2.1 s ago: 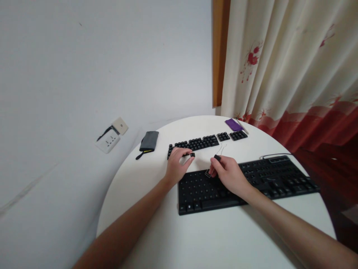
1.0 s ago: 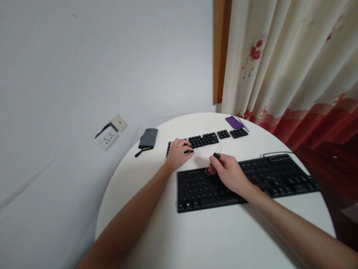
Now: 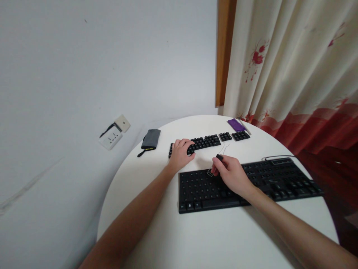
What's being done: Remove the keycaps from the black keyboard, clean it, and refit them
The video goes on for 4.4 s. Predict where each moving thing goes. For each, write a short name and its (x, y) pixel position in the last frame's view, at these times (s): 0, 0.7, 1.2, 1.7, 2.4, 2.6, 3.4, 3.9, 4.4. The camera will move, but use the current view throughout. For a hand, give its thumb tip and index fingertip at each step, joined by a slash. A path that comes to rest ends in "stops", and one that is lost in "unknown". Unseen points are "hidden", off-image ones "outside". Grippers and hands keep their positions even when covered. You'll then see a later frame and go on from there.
wire keycap puller with black handle: (219, 158) (221, 156) (228, 151) (227, 178) (230, 183) (223, 184) (232, 148) (226, 153) (225, 154)
left hand: (193, 153)/(195, 145) (192, 153)/(194, 145) (178, 141)/(182, 141) (214, 167)/(222, 170) (212, 165)/(218, 167) (213, 165)/(218, 167) (217, 164)/(217, 155) (214, 164)/(215, 157) (214, 165)/(216, 160)
right hand: (213, 158)/(214, 170) (214, 156)/(215, 168) (221, 152)/(220, 159) (223, 186)/(222, 190) (227, 194)/(231, 195) (225, 193)/(231, 194) (225, 148)/(224, 155) (219, 152)/(219, 158) (219, 155)/(220, 161)

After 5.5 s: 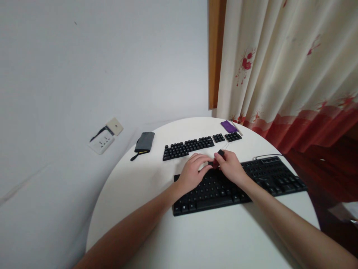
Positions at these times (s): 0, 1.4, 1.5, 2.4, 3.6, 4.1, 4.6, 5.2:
wire keycap puller with black handle: (221, 153) (223, 151) (222, 151) (221, 152) (220, 153) (224, 149) (238, 142) (215, 173)
black keyboard: (239, 184) (239, 184) (239, 184) (239, 184) (239, 184) (239, 184) (238, 185) (229, 184)
black keycap: (211, 163) (190, 153) stops
left hand: (212, 166)/(214, 163) (193, 155)/(192, 145) (192, 155)/(192, 147) (191, 155)/(192, 145) (189, 155)/(190, 143) (189, 150)/(193, 149) (212, 215)/(218, 170) (205, 206)/(211, 168)
right hand: (214, 154)/(215, 161) (216, 151)/(215, 159) (216, 151)/(215, 159) (214, 152)/(214, 160) (213, 154)/(214, 161) (217, 148)/(216, 156) (230, 138)/(227, 146) (211, 178)/(218, 185)

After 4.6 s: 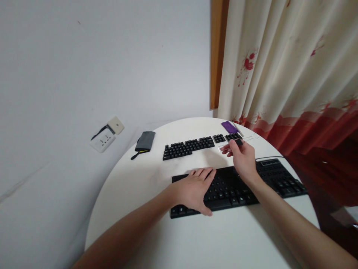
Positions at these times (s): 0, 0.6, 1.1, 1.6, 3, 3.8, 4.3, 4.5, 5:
wire keycap puller with black handle: (239, 143) (215, 174) (210, 179) (218, 156) (216, 157) (218, 156) (222, 151) stops
black keyboard: (238, 187) (228, 185) stops
black keycap: hidden hidden hidden (207, 169) (208, 169) (209, 169) (195, 144) (196, 146) (194, 153)
left hand: (211, 216)/(218, 171) (204, 207)/(211, 169) (203, 208)/(211, 169) (212, 185)/(212, 164) (208, 171)/(210, 169) (209, 172)/(213, 167) (199, 145)/(200, 143) (201, 148)/(202, 143) (198, 154)/(198, 152)
right hand: (231, 139)/(227, 147) (211, 179)/(217, 186) (207, 186)/(214, 191) (211, 158)/(212, 168) (209, 158)/(210, 165) (212, 157)/(212, 163) (216, 151)/(215, 157) stops

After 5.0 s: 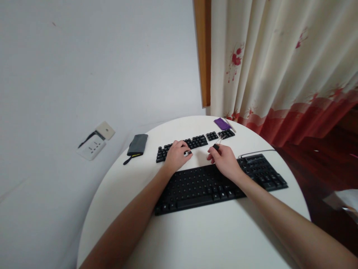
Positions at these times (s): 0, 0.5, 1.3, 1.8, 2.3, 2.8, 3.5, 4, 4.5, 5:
wire keycap puller with black handle: (216, 147) (215, 148) (214, 148) (214, 148) (214, 148) (214, 148) (214, 149) (213, 169) (206, 179) (206, 161)
left hand: (192, 154)/(191, 152) (189, 153)/(191, 146) (189, 154)/(191, 152) (189, 154)/(191, 150) (188, 154)/(191, 147) (187, 154)/(191, 146) (187, 154)/(190, 145) (187, 149)/(191, 149) (188, 149)/(192, 151) (189, 151)/(194, 151)
right hand: (210, 148)/(209, 154) (209, 149)/(208, 155) (208, 149)/(207, 155) (208, 150)/(207, 155) (208, 149)/(207, 155) (208, 150)/(207, 155) (208, 150)/(207, 155) (208, 174)/(216, 179) (207, 188)/(217, 191) (201, 166)/(206, 175)

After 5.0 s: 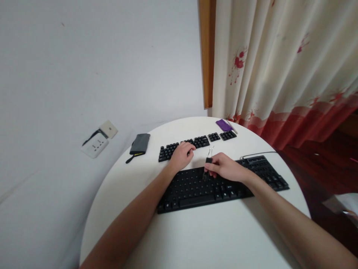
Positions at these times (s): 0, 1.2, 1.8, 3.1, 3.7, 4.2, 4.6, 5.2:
wire keycap puller with black handle: (209, 161) (213, 151) (218, 148) stops
black keycap: (205, 178) (204, 160) (194, 151) (192, 151) (192, 151) (192, 150) (192, 151) hidden
left hand: (191, 150)/(196, 151) (203, 161)/(207, 160) (195, 153)/(195, 151) (194, 153)/(194, 143) stops
right hand: (204, 166)/(208, 175) (208, 153)/(209, 160) (212, 148)/(210, 155) (212, 148)/(210, 155) (211, 148)/(209, 155) (211, 149)/(209, 156) (213, 147)/(211, 154) (213, 147)/(211, 153)

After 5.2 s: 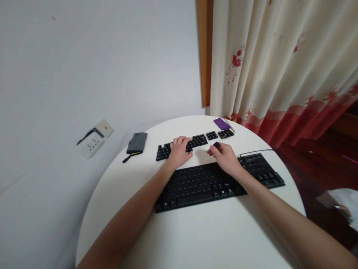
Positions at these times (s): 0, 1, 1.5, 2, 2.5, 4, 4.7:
wire keycap puller with black handle: (216, 146) (214, 176) (215, 173) (214, 150) (211, 151) (221, 144) (222, 143)
black keycap: hidden hidden hidden (204, 160) (201, 156) (195, 145) (193, 147)
left hand: (190, 151)/(192, 141) (192, 150)/(196, 150) (192, 150)/(196, 151) (194, 148)/(197, 148) (203, 160)/(201, 155) (200, 146)/(201, 144) (197, 151)/(196, 145)
right hand: (210, 146)/(208, 152) (215, 183)/(225, 184) (215, 181)/(222, 184) (208, 152)/(208, 159) (205, 152)/(203, 156) (214, 142)/(211, 148) (215, 141)/(212, 147)

